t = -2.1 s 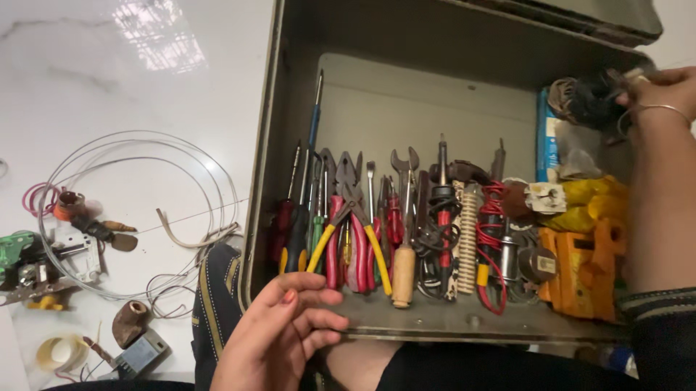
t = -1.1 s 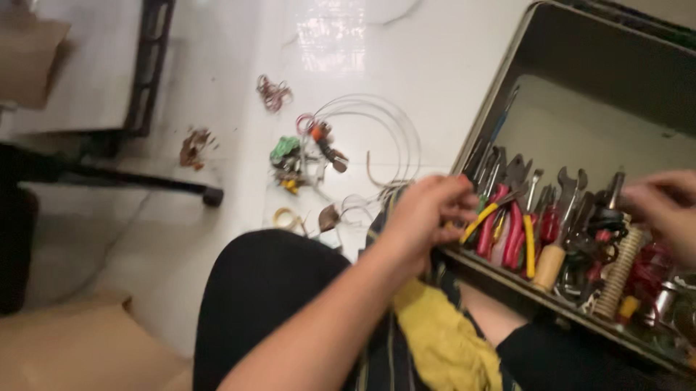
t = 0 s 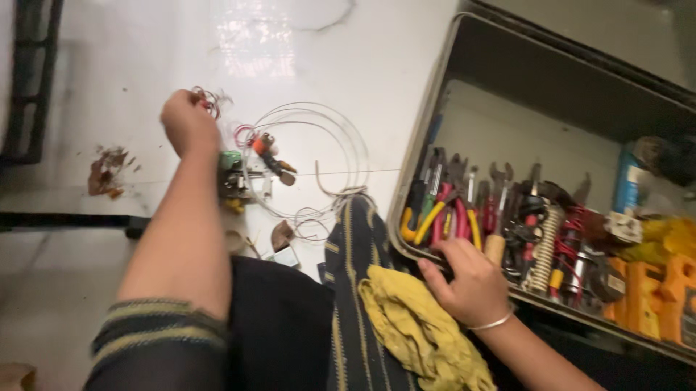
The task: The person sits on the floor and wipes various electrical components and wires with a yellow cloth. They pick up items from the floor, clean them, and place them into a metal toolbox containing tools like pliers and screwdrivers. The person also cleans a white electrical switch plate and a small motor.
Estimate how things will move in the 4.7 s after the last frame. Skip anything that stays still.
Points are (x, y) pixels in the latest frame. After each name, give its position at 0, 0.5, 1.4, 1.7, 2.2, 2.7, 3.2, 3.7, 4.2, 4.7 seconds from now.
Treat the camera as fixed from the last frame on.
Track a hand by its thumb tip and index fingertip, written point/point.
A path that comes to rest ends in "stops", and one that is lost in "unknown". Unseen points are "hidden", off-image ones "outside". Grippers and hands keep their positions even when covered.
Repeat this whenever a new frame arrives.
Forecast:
yellow cloth: (419, 331) (384, 315) (499, 261) (458, 314) (446, 326) (398, 346) (417, 328) stops
pink and white wire bundle: (206, 103) (359, 172) (475, 270) (472, 286) (465, 247) (397, 197) (427, 222) (419, 234) (412, 234) (465, 257)
left hand: (200, 101)/(201, 99) (350, 177)/(348, 171) (470, 266)/(472, 259) (478, 282)/(476, 272) (457, 257)/(454, 253) (392, 192)/(389, 189) (422, 221)/(420, 215) (408, 230)/(408, 224) (401, 230)/(403, 224) (454, 271)/(455, 260)
right hand: (426, 261)/(438, 248) (390, 351)/(379, 310) (553, 227)/(518, 225) (496, 241)/(468, 245) (477, 250)/(446, 242) (410, 371)/(404, 310) (545, 225)/(545, 213) (547, 228)/(546, 218) (602, 202)/(601, 194) (504, 293)/(487, 257)

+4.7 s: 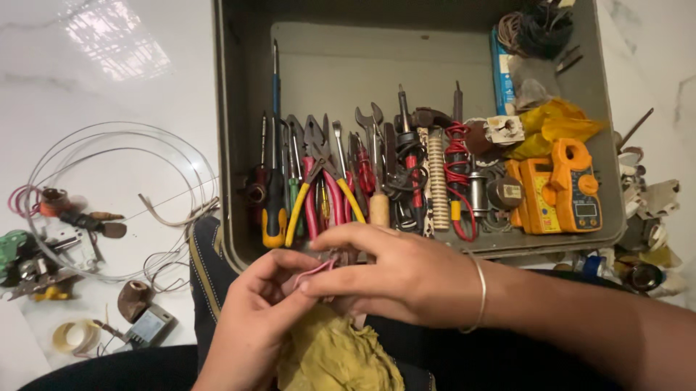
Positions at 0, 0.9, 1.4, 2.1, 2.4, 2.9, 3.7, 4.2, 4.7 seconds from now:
pink and white wire bundle: (313, 272) (595, 42) (546, 48) (617, 12) outside outside outside (516, 2) (516, 2)
small loop of thin wire: hidden hidden hidden hidden hidden hidden hidden (330, 134) (542, 63)
left hand: (313, 286)/(316, 266) (250, 261)/(273, 250) (220, 264)/(229, 256) (220, 265)/(226, 259) (225, 267)/(230, 262) (226, 264)/(233, 261) (221, 255)/(228, 252) (225, 263)/(235, 256) (195, 264)/(203, 259)
right hand: (352, 313)/(313, 285) (600, 40)/(623, 33) (551, 56)/(563, 50) (608, 39)/(625, 21) (591, 36)/outside (550, 24)/(559, 4) (291, 165)/(289, 149) (344, 133)/(343, 130) (564, 62)/(573, 60)

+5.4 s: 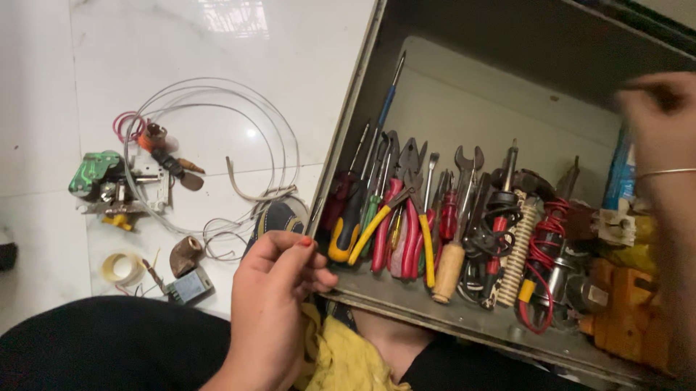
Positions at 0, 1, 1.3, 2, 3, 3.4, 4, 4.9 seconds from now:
pink and white wire bundle: outside outside outside outside outside outside outside (675, 162)
left hand: (301, 245)/(310, 245) (309, 248)/(315, 250) (317, 256)/(325, 258) (313, 217)/(373, 212) (336, 219)/(372, 218) (338, 224)/(369, 221) (338, 226)/(370, 221) (341, 232)/(371, 227)
right hand: (635, 113)/(633, 113) (394, 200)/(385, 188) (371, 191)/(368, 186) (634, 132)/(644, 129) (596, 131)/(599, 124) (683, 185)/(681, 176) outside (669, 176)/(683, 170)

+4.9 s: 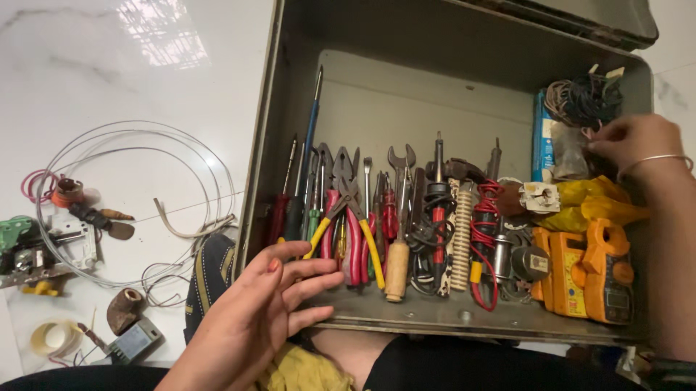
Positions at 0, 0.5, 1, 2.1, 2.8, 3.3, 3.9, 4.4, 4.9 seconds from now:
yellow cloth: (310, 371) (310, 371) (310, 371) (310, 371) (310, 371) (310, 371) (310, 371) (314, 383) (320, 390)
pink and white wire bundle: (592, 136) hidden hidden (594, 156) stops
metal motor mechanism with green circuit board: (38, 252) (38, 252) (38, 252) (38, 252) (38, 252) (38, 252) (38, 252) (63, 220) (16, 238)
left hand: (273, 260)/(309, 248) (278, 263)/(307, 248) (268, 272)/(294, 257) (240, 254)/(281, 237) (238, 257)/(272, 239) (275, 251)/(301, 226) (153, 169)/(139, 150) (63, 214)/(25, 200) (24, 223)/outside

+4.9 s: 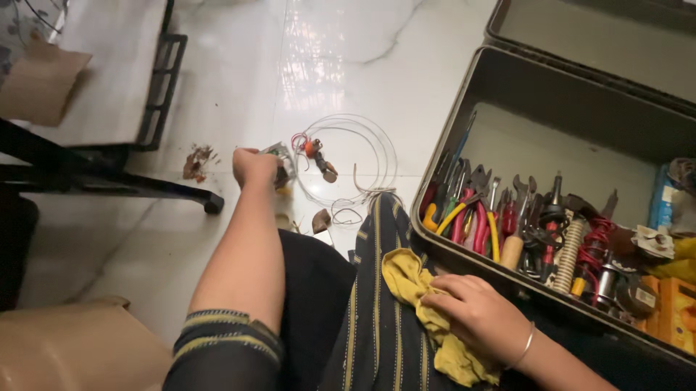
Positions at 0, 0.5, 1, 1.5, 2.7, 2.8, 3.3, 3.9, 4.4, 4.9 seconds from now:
yellow cloth: (437, 315) (487, 259) (503, 252) (573, 240) (571, 249) (563, 254) (518, 225) (468, 234) (599, 238) (526, 242)
metal motor mechanism with green circuit board: (277, 165) (366, 153) (464, 245) (500, 236) (506, 241) (497, 232) (471, 221) (462, 218) (455, 214) (476, 256)
left hand: (280, 160)/(256, 153) (358, 157)/(343, 153) (488, 255)/(482, 235) (488, 244)/(480, 227) (488, 239)/(479, 221) (474, 231)/(469, 216) (471, 223)/(489, 220) (426, 191)/(483, 206) (413, 177)/(483, 187) (460, 201)/(514, 229)
right hand: (445, 316)/(425, 296) (523, 256)/(517, 228) (510, 260)/(509, 224) (589, 248)/(587, 219) (592, 229)/(583, 218) (588, 233)/(574, 224) (506, 276)/(515, 241) (457, 297)/(443, 265) (659, 247)/(671, 225) (551, 259)/(541, 226)

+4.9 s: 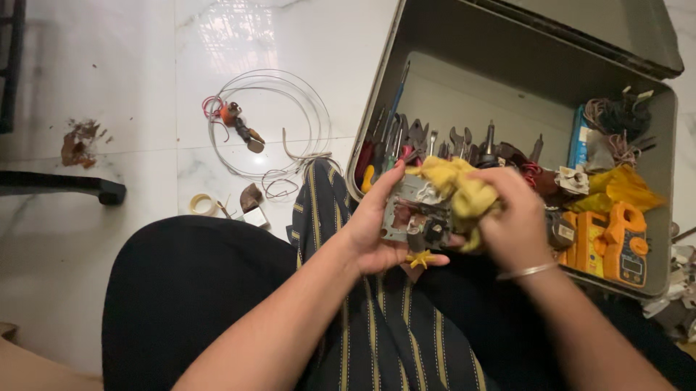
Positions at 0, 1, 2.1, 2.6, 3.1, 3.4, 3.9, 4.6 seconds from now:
yellow cloth: (465, 195) (455, 174) (433, 195) (452, 186) (472, 204) (429, 226) (425, 221) (441, 207)
metal motor mechanism with green circuit board: (419, 217) (426, 245) (424, 250) (424, 227) (407, 200) (382, 192) (383, 185) (392, 182)
left hand: (398, 161)/(452, 183) (428, 187)/(462, 221) (422, 185)/(462, 223) (409, 174)/(453, 207) (369, 165)/(429, 173) (342, 164)/(397, 162) (336, 153)/(407, 149) (345, 151)/(417, 149)
right hand: (486, 207)/(476, 176) (474, 214)/(470, 186) (460, 219)/(447, 193) (470, 205)/(465, 181) (472, 196)/(463, 180) (431, 239)/(424, 218) (441, 235)/(429, 203) (449, 225)/(440, 192)

